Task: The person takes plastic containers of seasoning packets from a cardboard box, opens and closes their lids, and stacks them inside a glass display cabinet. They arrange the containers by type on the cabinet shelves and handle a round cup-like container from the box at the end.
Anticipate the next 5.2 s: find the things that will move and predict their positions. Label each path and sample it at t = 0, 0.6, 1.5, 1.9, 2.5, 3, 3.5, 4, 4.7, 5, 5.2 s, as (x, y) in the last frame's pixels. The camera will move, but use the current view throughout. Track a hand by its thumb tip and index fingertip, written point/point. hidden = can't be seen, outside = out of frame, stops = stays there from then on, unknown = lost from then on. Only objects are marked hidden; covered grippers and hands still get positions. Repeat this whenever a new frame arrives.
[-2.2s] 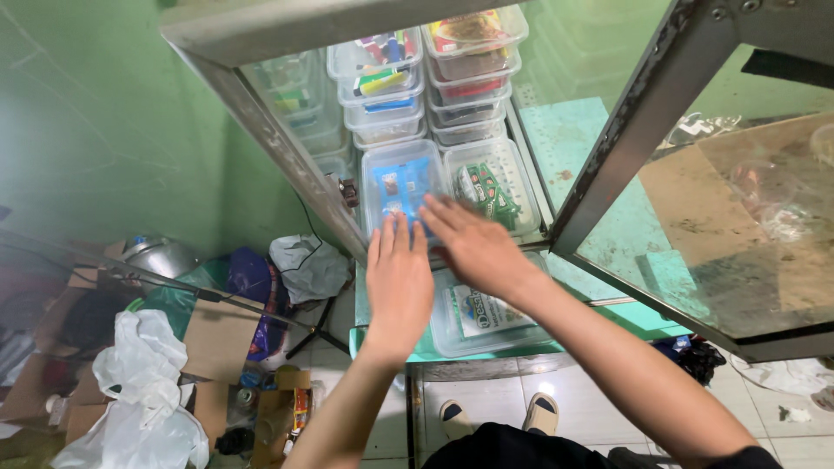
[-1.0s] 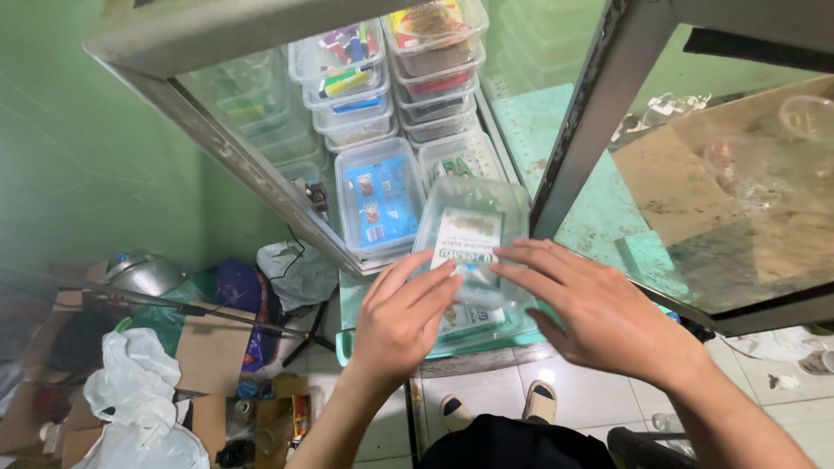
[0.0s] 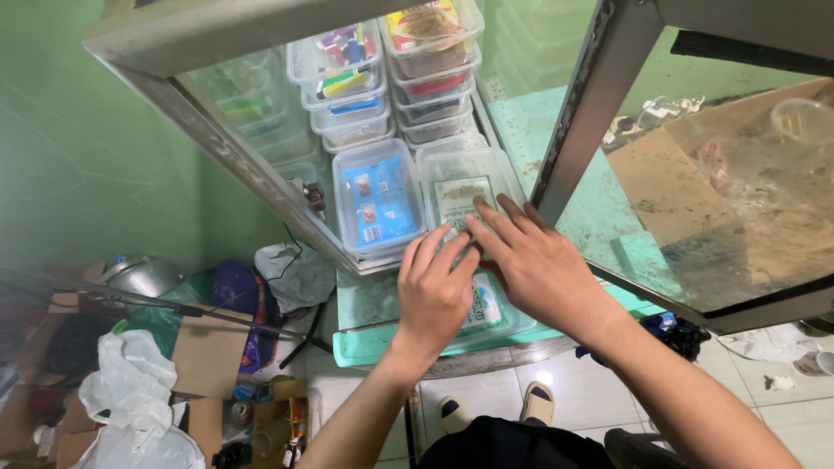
clear container with white-green seasoning packet: (469, 208) (459, 193) (453, 172) (439, 177) stops
clear container with white-green seasoning packet: (482, 306) (482, 306) (482, 306) (482, 306) (461, 300) (469, 300) (421, 271) (336, 77) hidden hidden hidden
left hand: (463, 265)/(474, 248) (461, 251)/(472, 230) (458, 245)/(465, 225) (429, 261)/(420, 226) (413, 315)/(408, 305) (413, 330)/(413, 305) (419, 343)/(414, 292) (371, 151)/(373, 106) (334, 55)/(333, 48) (334, 50)/(330, 42) (338, 52)/(339, 48)
right hand: (486, 265)/(473, 217) (501, 243)/(478, 209) (489, 233)/(466, 199) (494, 231)/(463, 190) (475, 346)/(447, 317) (488, 335)/(459, 314) (516, 278)/(477, 280) (421, 135)/(386, 97) (355, 66)/(349, 54) (351, 71)/(349, 59) (354, 74)/(349, 54)

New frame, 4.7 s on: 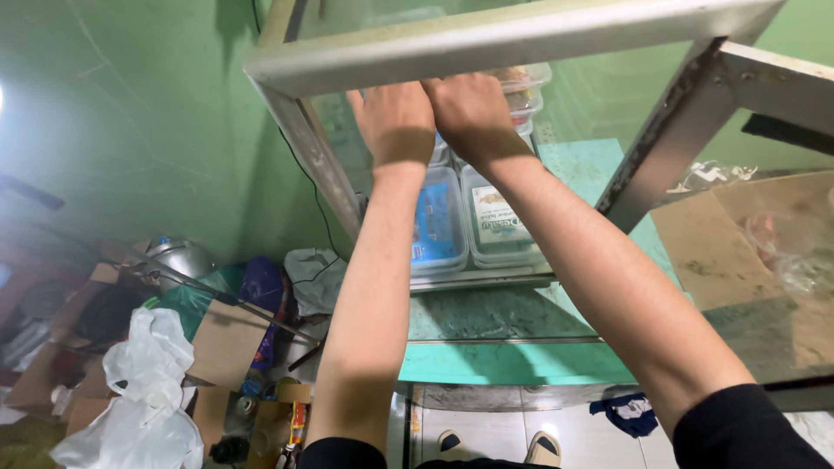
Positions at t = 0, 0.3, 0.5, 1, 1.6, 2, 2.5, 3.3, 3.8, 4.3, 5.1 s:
clear container with white-green seasoning packet: (500, 219) (500, 219) (500, 219) (500, 219) (508, 204) (538, 139) (525, 63) (518, 60) stops
clear container with small green sachets: hidden hidden hidden hidden hidden (520, 214) (520, 214) (520, 214) (520, 214) (509, 214) (552, 197)
left hand: (409, 80)/(408, 72) (408, 75)/(405, 67) (412, 77)/(412, 73) (442, 256)/(446, 206) (489, 266)/(496, 221) (493, 211)/(510, 173) (502, 91)/(510, 52) (499, 67)/(502, 43) (485, 286)/(488, 240) (484, 291)/(482, 261) (497, 244)/(506, 199)
right hand: (428, 92)/(424, 81) (422, 96)/(421, 85) (424, 99)/(422, 81) (487, 257)/(480, 204) (524, 264)/(502, 225) (554, 227)/(522, 174) (521, 85)/(517, 55) (507, 65)/(514, 32) (513, 286)/(495, 223) (517, 269)/(497, 239) (531, 234)/(512, 201)

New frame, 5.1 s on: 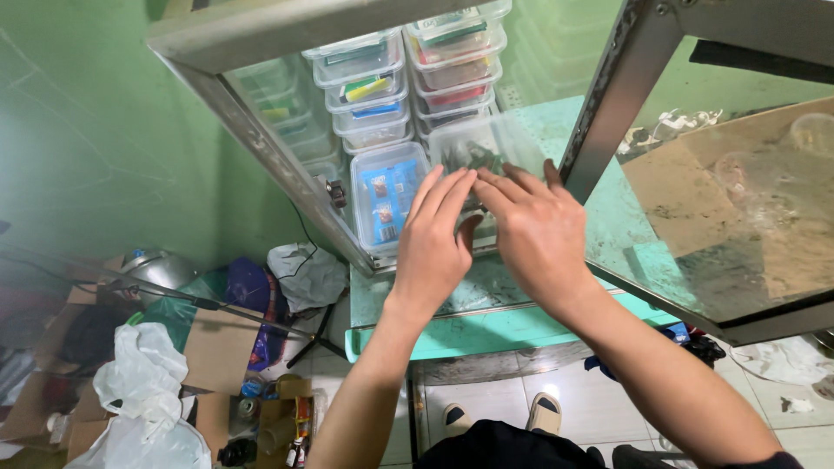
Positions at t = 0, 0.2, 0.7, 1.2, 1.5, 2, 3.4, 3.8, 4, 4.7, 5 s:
clear container with small green sachets: (487, 163) (478, 111) hidden hidden hidden hidden hidden hidden hidden (350, 46) (350, 46)
clear container with blue packets: (390, 195) (390, 195) (390, 195) (390, 195) (390, 195) (393, 187) (455, 33) hidden hidden hidden outside
left hand: (470, 221)/(471, 174) (451, 203)/(462, 151) (362, 65)/(362, 39) (363, 3)/outside (393, 115)/(391, 73) (422, 238)/(409, 204) (440, 20)/(444, 15) outside (457, 84)/(459, 46) (447, 296)/(430, 269) (454, 284)/(426, 254)
right hand: (501, 207)/(478, 176) (511, 196)/(474, 151) (395, 51)/(382, 39) (379, 24)/(368, 0) (408, 143)/(402, 97) (431, 246)/(412, 206) (472, 30)/outside (457, 19)/outside (477, 101)/(469, 44) (754, 391)/(774, 373) outside

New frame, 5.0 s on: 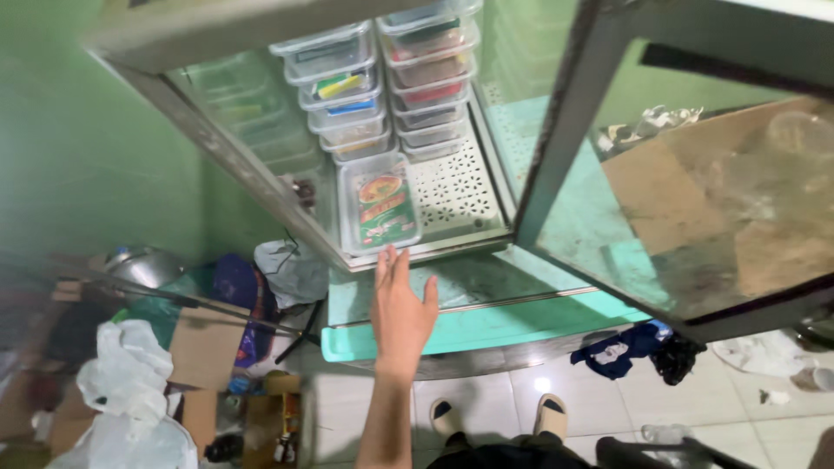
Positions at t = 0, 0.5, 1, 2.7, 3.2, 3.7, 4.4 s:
metal-framed glass cabinet door: (691, 185) (686, 195) (522, 195) (432, 157) (381, 147) stops
round clear tub with red-orange sachets: hidden hidden (828, 207) (828, 207) (828, 207) (828, 207) outside
left hand: (432, 282)/(405, 251) (509, 344)/(496, 322) (509, 463)/(435, 442) outside (541, 271)/(521, 222) (725, 281)/(704, 216) (826, 239)/(821, 197)
right hand: (799, 402)/(808, 363) outside/(806, 312) (565, 433)/(545, 410) unknown

